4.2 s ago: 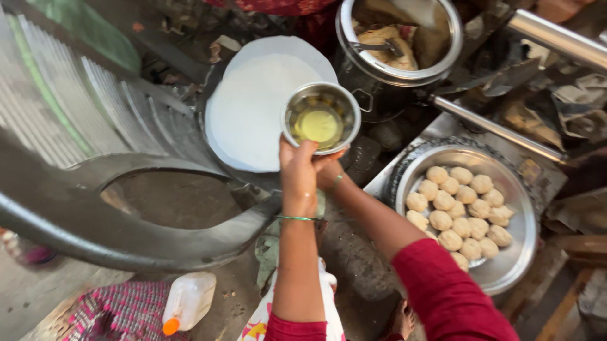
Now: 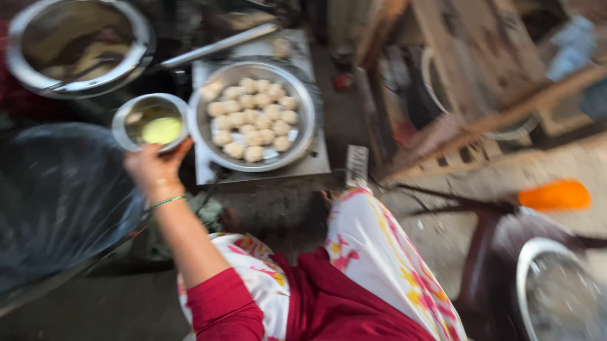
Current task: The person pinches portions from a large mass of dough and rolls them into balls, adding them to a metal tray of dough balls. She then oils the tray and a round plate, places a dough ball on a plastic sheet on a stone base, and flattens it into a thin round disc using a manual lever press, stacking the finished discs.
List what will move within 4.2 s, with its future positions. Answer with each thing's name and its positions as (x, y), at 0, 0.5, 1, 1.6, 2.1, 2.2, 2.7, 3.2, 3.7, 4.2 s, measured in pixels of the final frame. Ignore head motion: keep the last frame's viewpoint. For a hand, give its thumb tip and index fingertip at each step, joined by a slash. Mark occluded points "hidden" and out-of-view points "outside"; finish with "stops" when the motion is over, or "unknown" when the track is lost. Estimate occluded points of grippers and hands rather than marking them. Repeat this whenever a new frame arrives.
small steel bowl of oil: (152, 124) (206, 121) (258, 122) (283, 127) (281, 125) (282, 123) (296, 100) (329, 82) (312, 90) (299, 99)
metal tray of dough balls: (252, 117) (252, 117) (252, 117) (252, 117) (252, 117) (252, 117) (256, 117) (248, 121) (111, 146) (48, 193)
left hand: (159, 143)/(149, 122) (204, 138)/(201, 126) (252, 137)/(253, 125) (278, 137)/(274, 127) (251, 137)/(242, 133) (242, 136)/(234, 132) (231, 151)/(225, 154) (224, 151)/(222, 150) (135, 183)/(133, 186) (112, 175)/(110, 167)

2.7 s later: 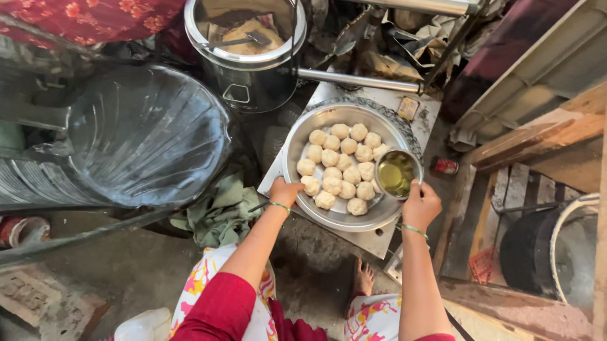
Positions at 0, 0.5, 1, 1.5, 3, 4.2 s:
small steel bowl of oil: (398, 174) (443, 175) (421, 173) (402, 175) (427, 126) (428, 126)
metal tray of dough balls: (349, 167) (341, 167) (212, 121) (140, 134) (174, 136) (174, 136)
left hand: (305, 181)/(297, 179) (299, 179)/(298, 176) (209, 162)/(206, 163) (196, 145)/(200, 136) (322, 165)/(315, 154) (320, 166)/(312, 154)
right hand: (415, 181)/(412, 182) (457, 186)/(453, 189) (435, 181)/(434, 185) (419, 183)/(418, 184) (435, 127)/(432, 140) (380, 143)/(373, 148)

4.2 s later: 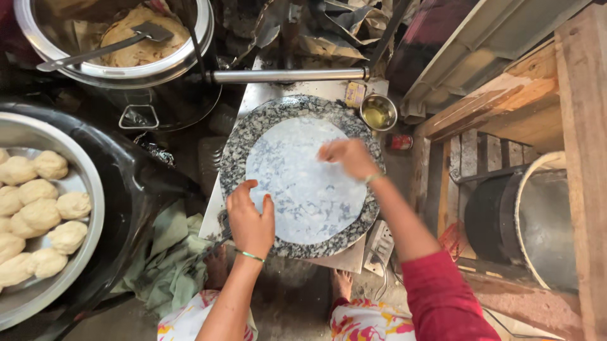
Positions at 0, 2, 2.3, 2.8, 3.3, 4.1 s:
right hand: (333, 147)/(325, 153) outside outside outside outside outside/(368, 324)

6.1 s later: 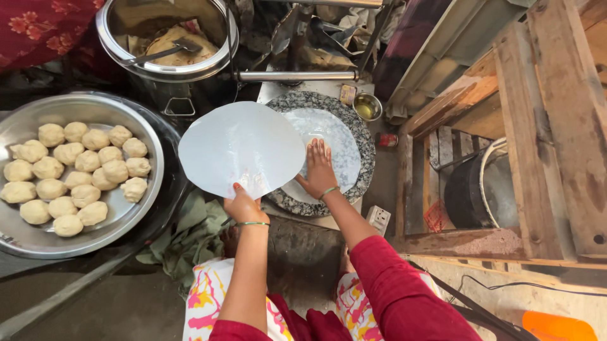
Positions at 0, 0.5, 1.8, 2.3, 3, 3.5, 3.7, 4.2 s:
round white plastic sheet: (241, 150) (239, 151) (236, 155) (242, 157) (235, 152) (309, 131) (317, 151) (319, 156)
left hand: (236, 182)/(232, 175) (235, 184)/(233, 179) (234, 181)/(229, 175) (239, 182)/(235, 176) (238, 177)/(231, 168) (287, 182)/(304, 157) (299, 186)/(321, 164) (354, 181)/(333, 142)
right hand: (303, 163)/(310, 139) (311, 143)/(306, 128) (293, 156)/(306, 126) (308, 163)/(314, 141) (294, 146)/(306, 118) (355, 150)/(346, 156) (371, 195)/(358, 200) (361, 183)/(355, 183)

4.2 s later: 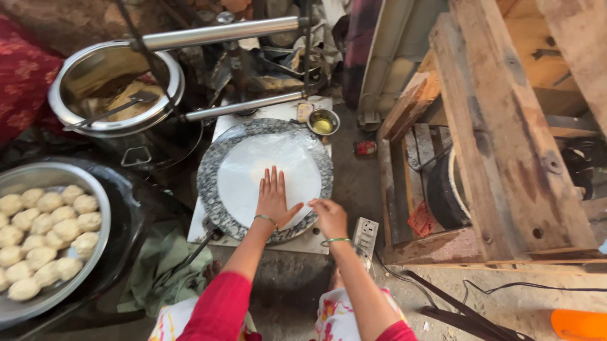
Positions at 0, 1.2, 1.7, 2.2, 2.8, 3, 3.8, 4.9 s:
press frame with steel rollers: (220, 34) hidden hidden (247, 99) (262, 176) (261, 178) (263, 176) (259, 184)
dark metal lever handle: (460, 306) (460, 306) (460, 306) (460, 306) (463, 320) (466, 317) (427, 310) (389, 301)
right hand: (313, 202)/(310, 202) (284, 211)/(279, 215) (275, 214)/(272, 219) (282, 219)/(275, 221) (469, 329)/(481, 327) (485, 340)/(500, 332) outside/(448, 331) (406, 322)/(407, 325)

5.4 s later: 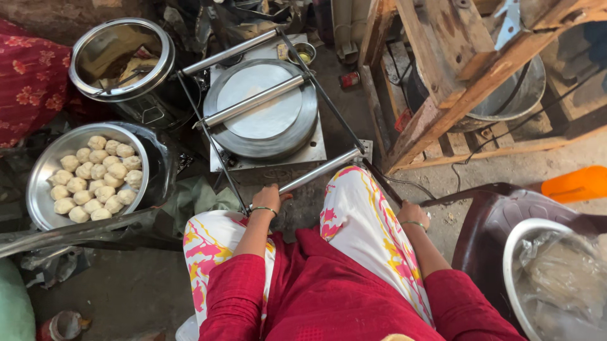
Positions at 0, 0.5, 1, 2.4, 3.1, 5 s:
dark metal lever handle: (384, 185) (385, 186) (385, 184) (408, 198) (435, 189) (419, 179)
right hand: (403, 205)/(403, 201) (404, 207)/(402, 201) (405, 207)/(402, 200) (430, 221)/(432, 221) (466, 186)/(468, 187) (263, 125)/(263, 124)

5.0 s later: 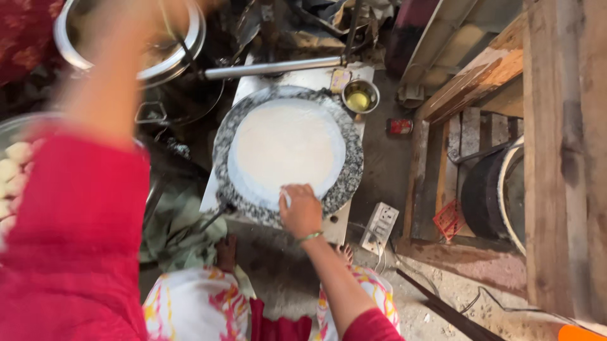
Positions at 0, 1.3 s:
right hand: (282, 195)/(282, 191) (268, 191)/(269, 180)

